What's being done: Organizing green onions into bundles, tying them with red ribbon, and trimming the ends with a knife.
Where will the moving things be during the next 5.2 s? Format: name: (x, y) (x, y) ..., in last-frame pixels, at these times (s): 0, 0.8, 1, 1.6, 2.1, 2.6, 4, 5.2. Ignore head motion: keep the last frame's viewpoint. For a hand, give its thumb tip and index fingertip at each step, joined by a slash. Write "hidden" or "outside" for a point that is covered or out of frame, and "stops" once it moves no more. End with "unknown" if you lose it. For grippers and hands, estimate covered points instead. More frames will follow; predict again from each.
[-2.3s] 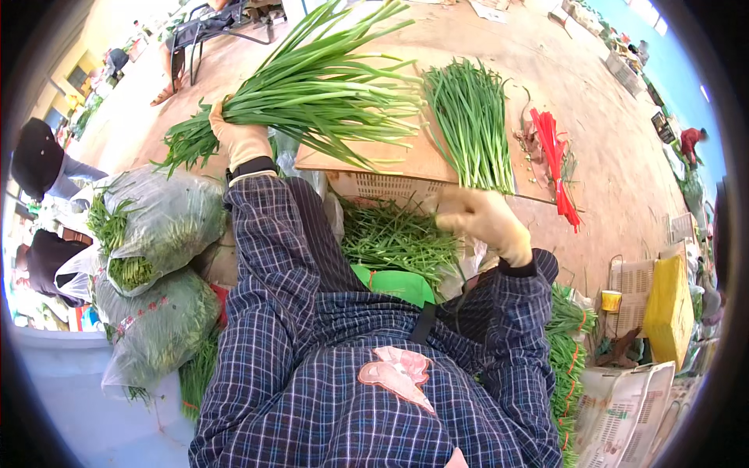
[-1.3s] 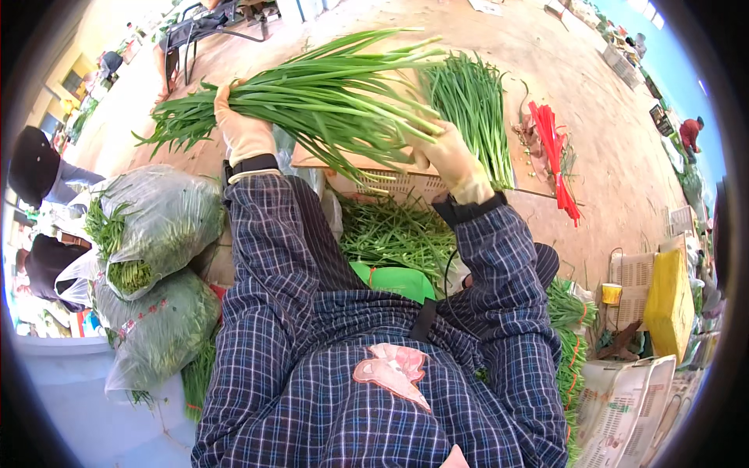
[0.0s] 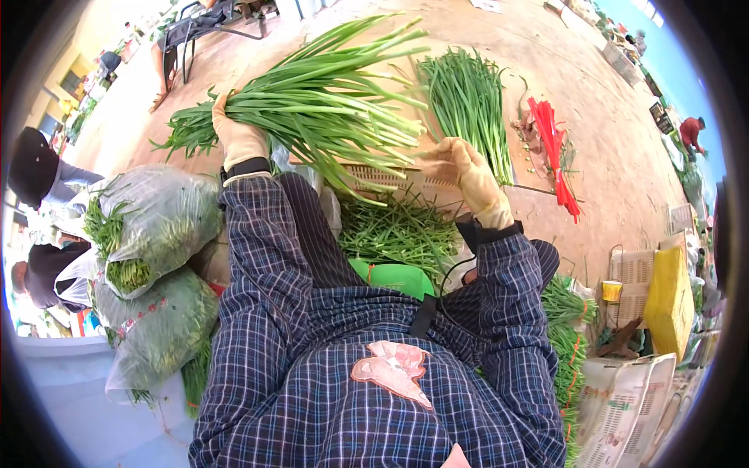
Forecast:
large bunch of green onions: (304, 103) (296, 98) (289, 101) (289, 115) (260, 157) (309, 134) (367, 120) (369, 117)
left hand: (221, 96)/(231, 92) (215, 96)/(229, 89) (212, 95)/(225, 89) (199, 111)/(210, 82) (187, 147)/(190, 87) (267, 75)/(297, 44) (341, 142)/(324, 134) (366, 140)/(326, 118)
right hand: (447, 142)/(429, 143) (409, 118)/(409, 117) (431, 119)/(420, 128) (444, 185)/(453, 166) (434, 184)/(437, 184) (394, 145)/(365, 171) (410, 150)/(428, 129) (385, 189)/(394, 185)

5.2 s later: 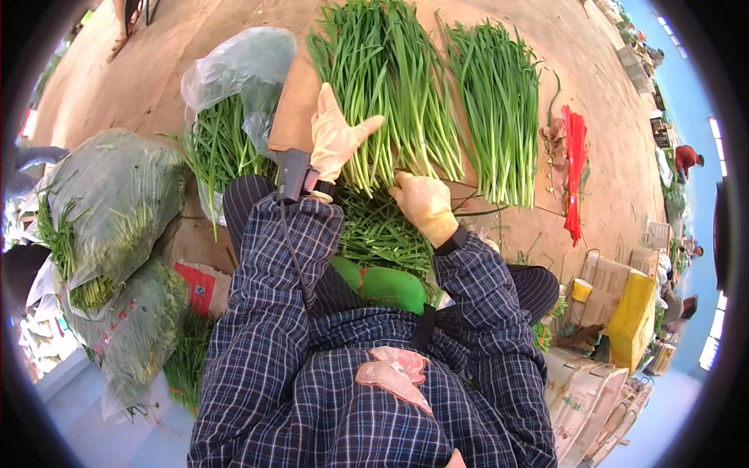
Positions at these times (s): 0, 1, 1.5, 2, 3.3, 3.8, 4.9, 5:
left hand: (376, 124)/(324, 86) (378, 131)/(332, 85) (360, 134)/(335, 88) (371, 137)/(337, 89) (332, 144)/(308, 110) (333, 140)/(310, 109) (357, 136)/(309, 99) (357, 142)/(313, 99)
right hand: (393, 191)/(403, 184) (395, 172)/(400, 177) (406, 226)/(403, 215) (394, 212)/(397, 216) (352, 198)/(354, 198) (350, 155)/(350, 154) (370, 199)/(372, 195) (368, 212)/(371, 207)

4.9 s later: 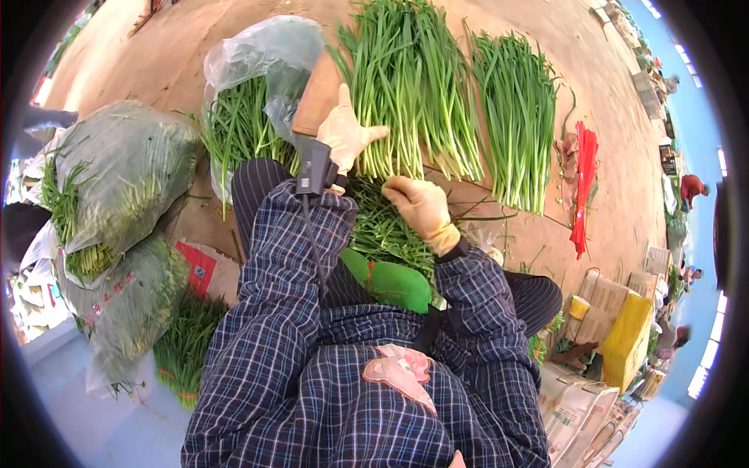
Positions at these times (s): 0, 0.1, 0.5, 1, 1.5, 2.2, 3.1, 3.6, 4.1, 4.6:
large bunch of green onions: (406, 89) (406, 89) (406, 89) (406, 89) (406, 89) (406, 89) (406, 89) (406, 89) (393, 83) (406, 64)
left hand: (381, 129)/(336, 88) (380, 134)/(340, 87) (395, 136)/(340, 83) (377, 141)/(340, 81) (361, 140)/(337, 90) (377, 136)/(341, 86) (369, 131)/(339, 87) (373, 126)/(346, 91) (385, 108)/(359, 105) (409, 90)/(409, 78)
right hand: (389, 191)/(391, 187) (386, 203)/(388, 199) (392, 173)/(394, 170) (412, 234)/(411, 223) (395, 156)/(393, 139) (384, 194)/(391, 198) (360, 196)/(378, 188) (432, 164)/(452, 149) (387, 117)/(401, 121) (403, 102)/(394, 83)

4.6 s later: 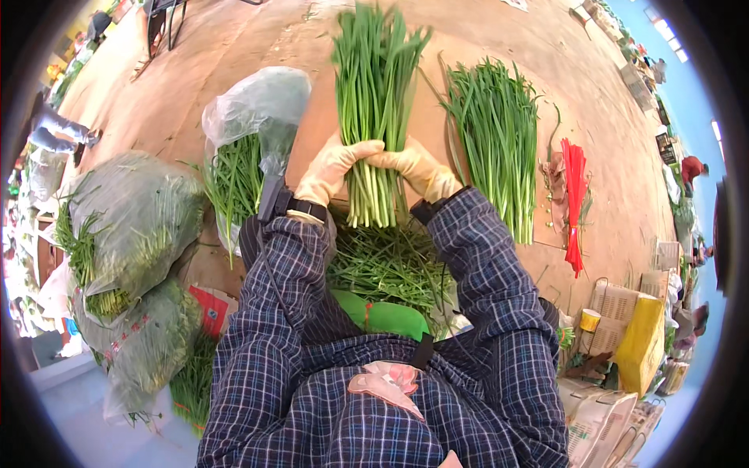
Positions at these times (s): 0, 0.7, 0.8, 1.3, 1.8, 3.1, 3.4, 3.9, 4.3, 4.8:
large bunch of green onions: (374, 117) (433, 69) (430, 69) (511, 133) (504, 147) (492, 158) (497, 152) stops
left hand: (376, 145)/(378, 131) (405, 160)/(397, 116) (407, 159)/(401, 116) (527, 148)/(495, 130) (500, 165)/(471, 136) (493, 173)/(456, 130) (487, 167)/(442, 122) (490, 158)/(446, 110) (551, 246)/(577, 231) (543, 235)/(562, 227)
right hand: (371, 158)/(364, 138) (396, 162)/(398, 145) (405, 168)/(411, 152) (517, 164)/(519, 155) (505, 181)/(525, 162) (500, 188)/(514, 174) (576, 228)/(579, 231) (567, 234)/(565, 241) (564, 236)/(557, 242) (575, 276)/(569, 283)

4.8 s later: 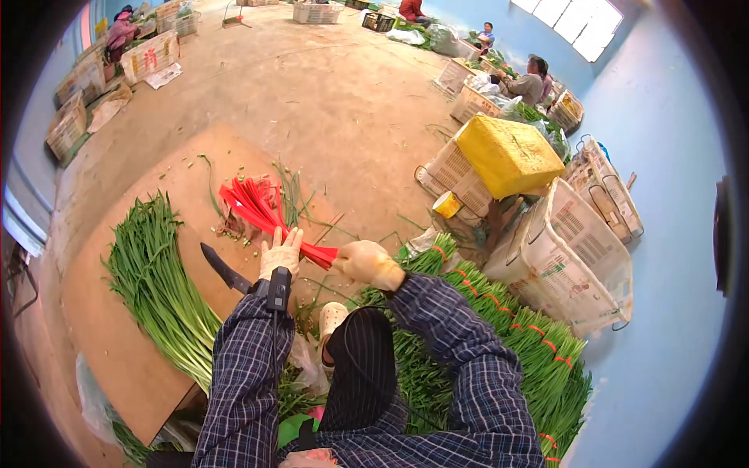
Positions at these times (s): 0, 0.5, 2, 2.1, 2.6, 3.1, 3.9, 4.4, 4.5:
large bunch of green onions: (160, 289) (160, 289) (167, 303) (170, 305) (179, 333) (177, 337) (163, 334) stops
single red ribbon: (318, 253) (348, 258) hidden hidden (182, 370) (171, 381) (199, 336) (206, 319) (208, 319)
left hand: (290, 261)/(298, 231) (328, 279)/(315, 240) (172, 348)/(176, 338) (175, 353)/(180, 343) (181, 374)/(174, 369) (173, 370)/(177, 368) (205, 344)/(202, 338) (205, 330)/(202, 328) (209, 325)/(204, 324)
right hand: (337, 263)/(345, 268) (394, 275)/(393, 284) (230, 327)/(233, 324) (234, 329)/(237, 325) (247, 320)/(248, 311) (240, 305)/(243, 308) (220, 308)/(224, 306) (212, 314)/(219, 311) (213, 313)/(220, 310)

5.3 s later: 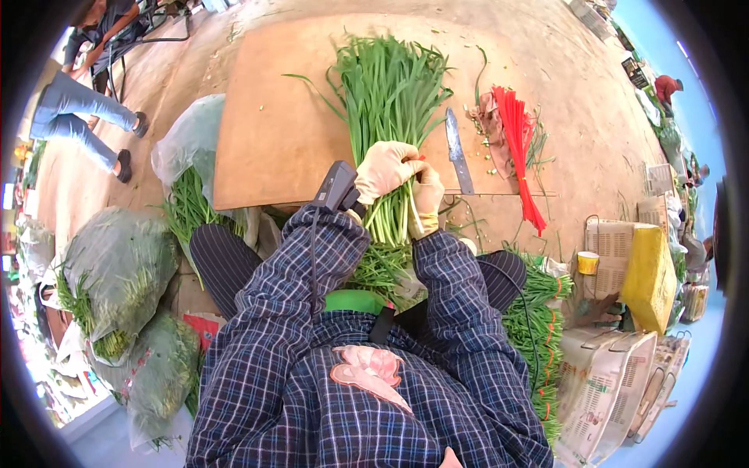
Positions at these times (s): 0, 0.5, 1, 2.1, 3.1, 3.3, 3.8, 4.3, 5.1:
single red ribbon: (418, 158) (403, 158) (405, 159) (399, 162) (392, 170) (393, 172) (397, 170) (391, 170) hidden
left hand: (423, 166)/(417, 162) (406, 166)/(402, 163) (407, 165)/(402, 161) (397, 166)/(391, 163) (389, 172)/(390, 169) stops
right hand: (414, 169)/(414, 165) (415, 170)/(412, 170) (410, 161)/(405, 164) (403, 162)/(407, 165) (398, 170)/(395, 172) (403, 170)/(400, 166) (398, 176)/(409, 161) (395, 169)/(396, 166) (394, 169)/(395, 163)

